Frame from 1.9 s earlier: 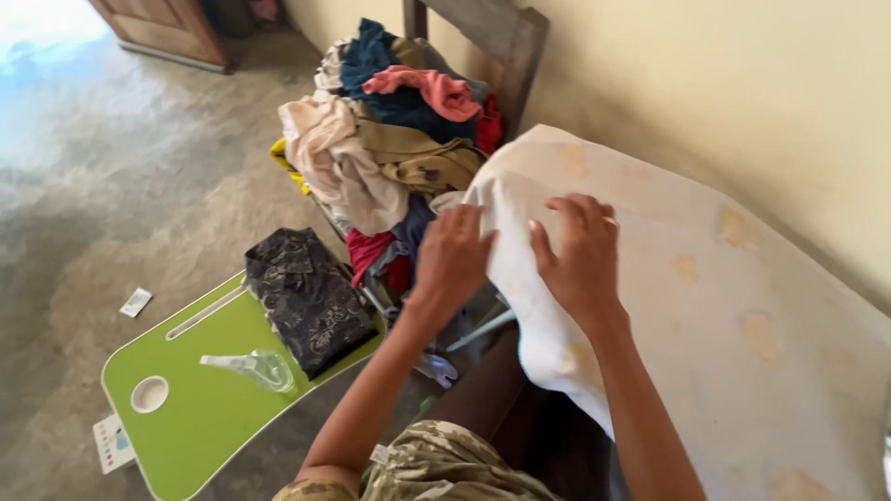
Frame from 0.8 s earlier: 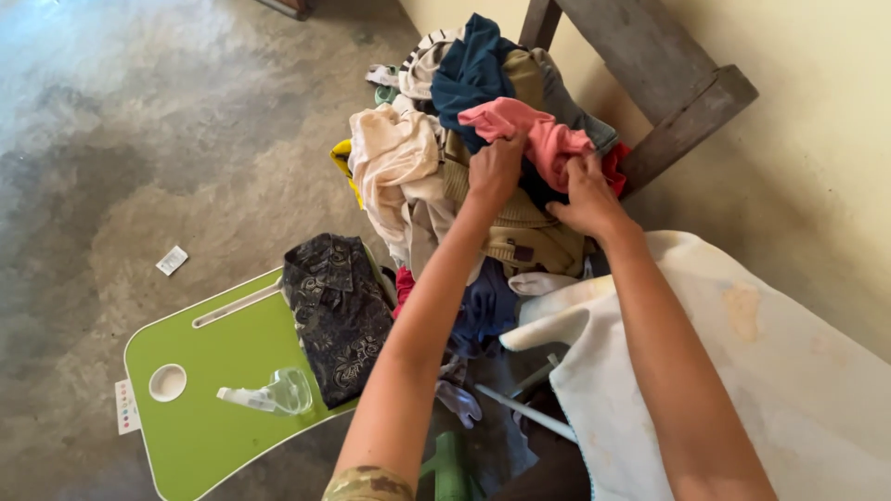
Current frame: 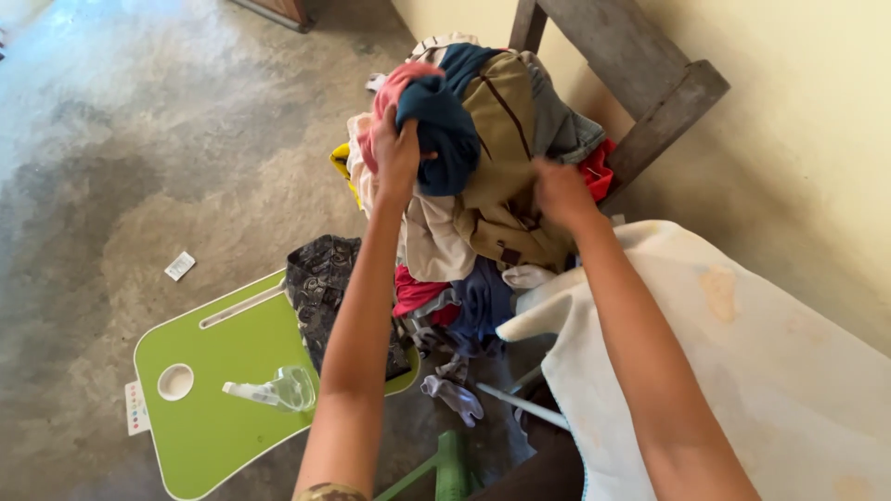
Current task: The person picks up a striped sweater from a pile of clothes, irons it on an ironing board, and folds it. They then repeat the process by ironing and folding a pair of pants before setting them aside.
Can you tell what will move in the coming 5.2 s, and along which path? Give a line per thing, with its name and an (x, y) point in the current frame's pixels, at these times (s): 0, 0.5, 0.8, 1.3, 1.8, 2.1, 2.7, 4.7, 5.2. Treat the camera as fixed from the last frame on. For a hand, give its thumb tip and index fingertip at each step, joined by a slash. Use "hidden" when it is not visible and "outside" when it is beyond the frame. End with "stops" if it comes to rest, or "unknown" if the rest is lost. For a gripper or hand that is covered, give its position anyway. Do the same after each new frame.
khaki sweater vest with brown stripes: (504, 174) (674, 254) (839, 331) (878, 438) outside outside outside outside outside
bunch of pink and dark teal clothes: (422, 122) (425, 138) (445, 106) stops
left hand: (414, 112)/(410, 95) (473, 169)/(440, 144) (676, 262)/(674, 199) outside outside outside outside (757, 334)/(732, 306) unknown

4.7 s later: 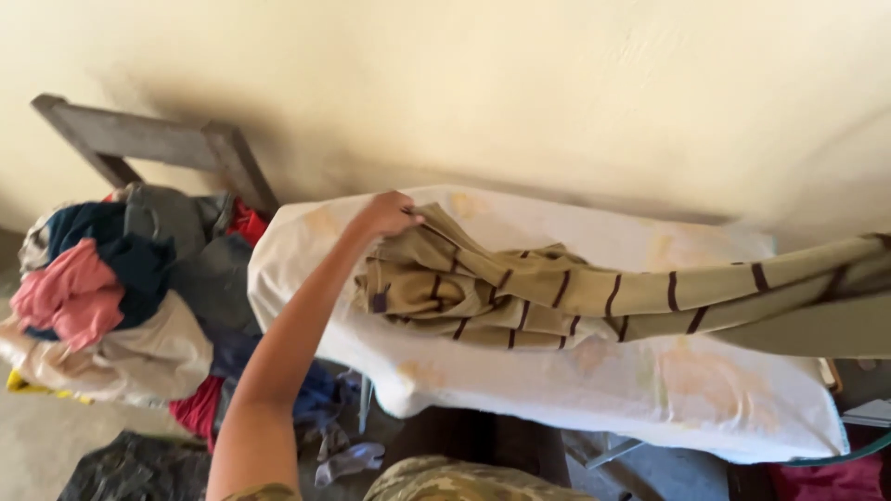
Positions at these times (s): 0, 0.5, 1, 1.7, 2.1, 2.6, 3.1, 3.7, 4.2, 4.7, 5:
khaki sweater vest with brown stripes: (543, 292) (535, 294) (524, 296) (511, 283) (519, 291) (514, 283) (518, 289) (522, 284) (522, 284) (522, 284) (504, 284)
clothes iron with teal cord: (856, 373) (856, 373) (856, 373) (856, 373) (856, 373) (856, 373) (856, 373) (856, 373) (748, 316) (652, 265) (491, 255)

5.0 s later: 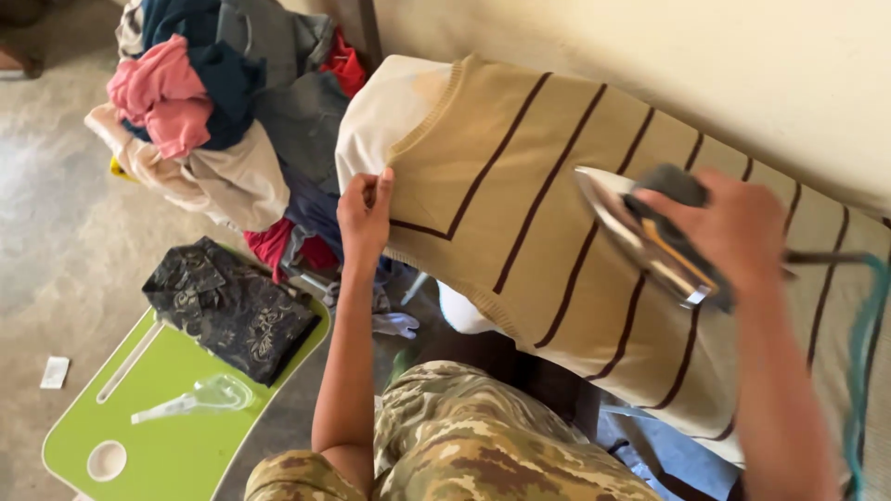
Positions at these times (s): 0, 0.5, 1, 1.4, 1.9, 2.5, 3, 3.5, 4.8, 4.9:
khaki sweater vest with brown stripes: (620, 257) (641, 243) (652, 261) stops
clothes iron with teal cord: (661, 237) (501, 202) (551, 152) (554, 129) (662, 238) (704, 253) (797, 281) (794, 332) (714, 213) (682, 192)
left hand: (390, 173)/(382, 185) (366, 171)/(361, 162) (492, 181)/(441, 136) (488, 180)/(451, 139) (573, 205)/(545, 150) (578, 215)/(562, 160) (669, 242)/(670, 183) (668, 242)/(671, 186) (582, 134)/(556, 93) (579, 136)/(552, 93)
right hand: (641, 198)/(696, 207) (454, 174)/(503, 162) (510, 121)/(567, 119) (522, 80)/(576, 84) (632, 210)/(691, 213) (692, 223)/(750, 234) (797, 242)/(854, 267) (812, 296)/(862, 320) (714, 168)/(739, 179) (682, 150)/(718, 154)

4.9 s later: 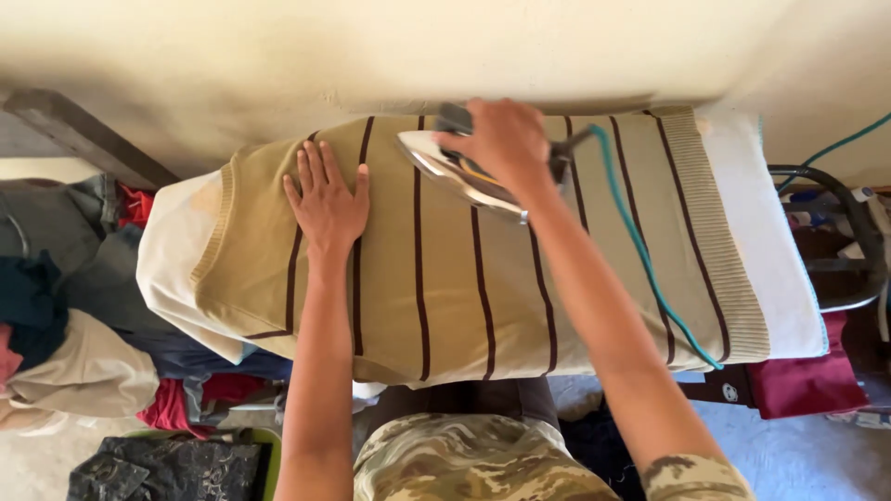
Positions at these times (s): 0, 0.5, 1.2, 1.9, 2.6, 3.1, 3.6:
khaki sweater vest with brown stripes: (477, 248) (477, 248) (477, 248) (477, 248) (460, 226) (481, 229) (481, 229)
clothes iron with teal cord: (480, 164) (696, 165) (512, 304) (607, 312) (396, 321) (465, 322) (828, 237)
left hand: (361, 167)/(319, 141) (363, 168)/(321, 140) (282, 234)/(248, 199) (246, 240)/(218, 210) (189, 274)/(197, 293) (315, 246)/(286, 227) (481, 278)/(464, 223)
right hand: (441, 139)/(477, 124) (659, 119)/(707, 134) (483, 274)/(534, 254) (636, 245)/(671, 238) (399, 275)/(444, 255) (460, 279)/(520, 262) (741, 201)/(802, 219)

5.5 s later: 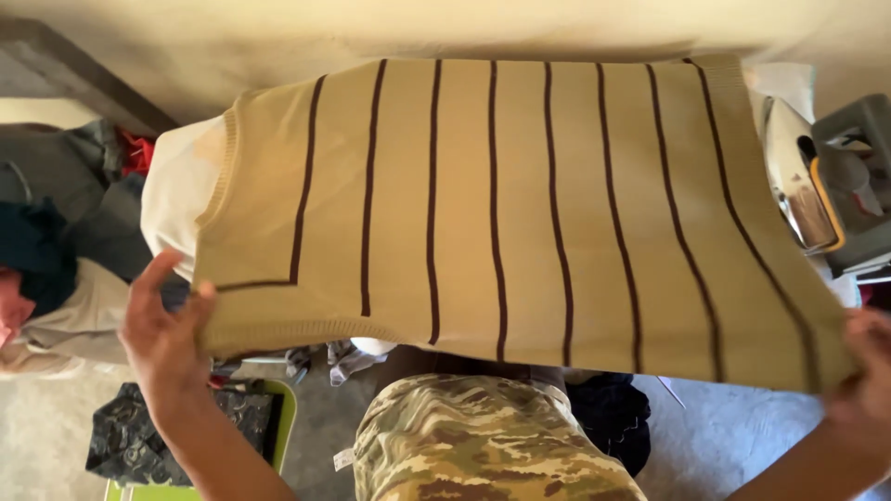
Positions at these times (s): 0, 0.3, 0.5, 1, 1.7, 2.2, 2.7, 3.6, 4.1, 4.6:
khaki sweater vest with brown stripes: (498, 212) (494, 151) (491, 147) (487, 148) (492, 145) (493, 147) (478, 148) (455, 144) (457, 138) (485, 149)
clothes iron with teal cord: (828, 181) (828, 181) (828, 181) (828, 181) (828, 181) (852, 180) (677, 227) (258, 232) (241, 186) (338, 256)
left hand: (210, 284)/(155, 251) (188, 152)/(195, 149) (220, 156)/(219, 149) (327, 165)/(302, 133) (439, 130)/(424, 120) (328, 157)/(281, 118) (217, 198)/(186, 210) (185, 225)/(170, 229) (187, 231)/(171, 231) (283, 190)/(266, 177)
right hand: (881, 307)/outside (889, 199)/(874, 180) (826, 159)/(814, 162) (762, 178)/(775, 165) (732, 158)/(744, 129) (835, 127)/outside (739, 167)/(784, 162) (232, 218)/(296, 178) (203, 163)/(260, 132) (392, 223)/(448, 188)

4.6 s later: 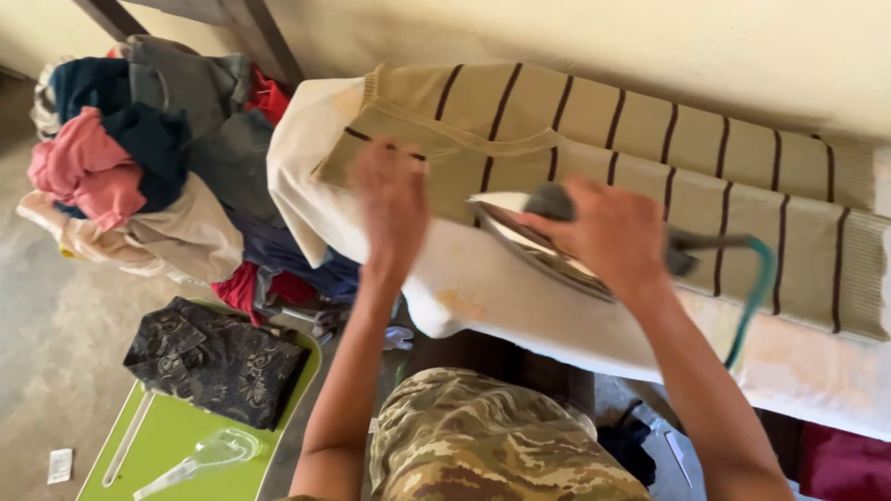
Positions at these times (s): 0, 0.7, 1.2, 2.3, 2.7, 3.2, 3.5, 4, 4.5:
khaki sweater vest with brown stripes: (606, 174) (606, 174) (606, 174) (606, 174) (606, 174) (606, 174) (606, 174) (606, 174) (598, 196)
clothes iron with teal cord: (571, 239) (630, 183) (791, 243) (727, 279) (887, 285) outside outside outside hidden
left hand: (416, 168)/(405, 152) (522, 210)/(489, 148) (624, 224)/(605, 157) (607, 204)/(594, 150) (609, 220)/(597, 158) (610, 222)/(598, 159) (606, 222)/(595, 160) (517, 120)/(484, 67) (445, 70)/(411, 80)
right hand: (516, 225)/(575, 207) (584, 148)/(642, 148) (740, 205)/(801, 214) (669, 252)/(733, 259) (861, 237)/outside outside outside (853, 155)/(887, 160) (792, 161)/(825, 167)

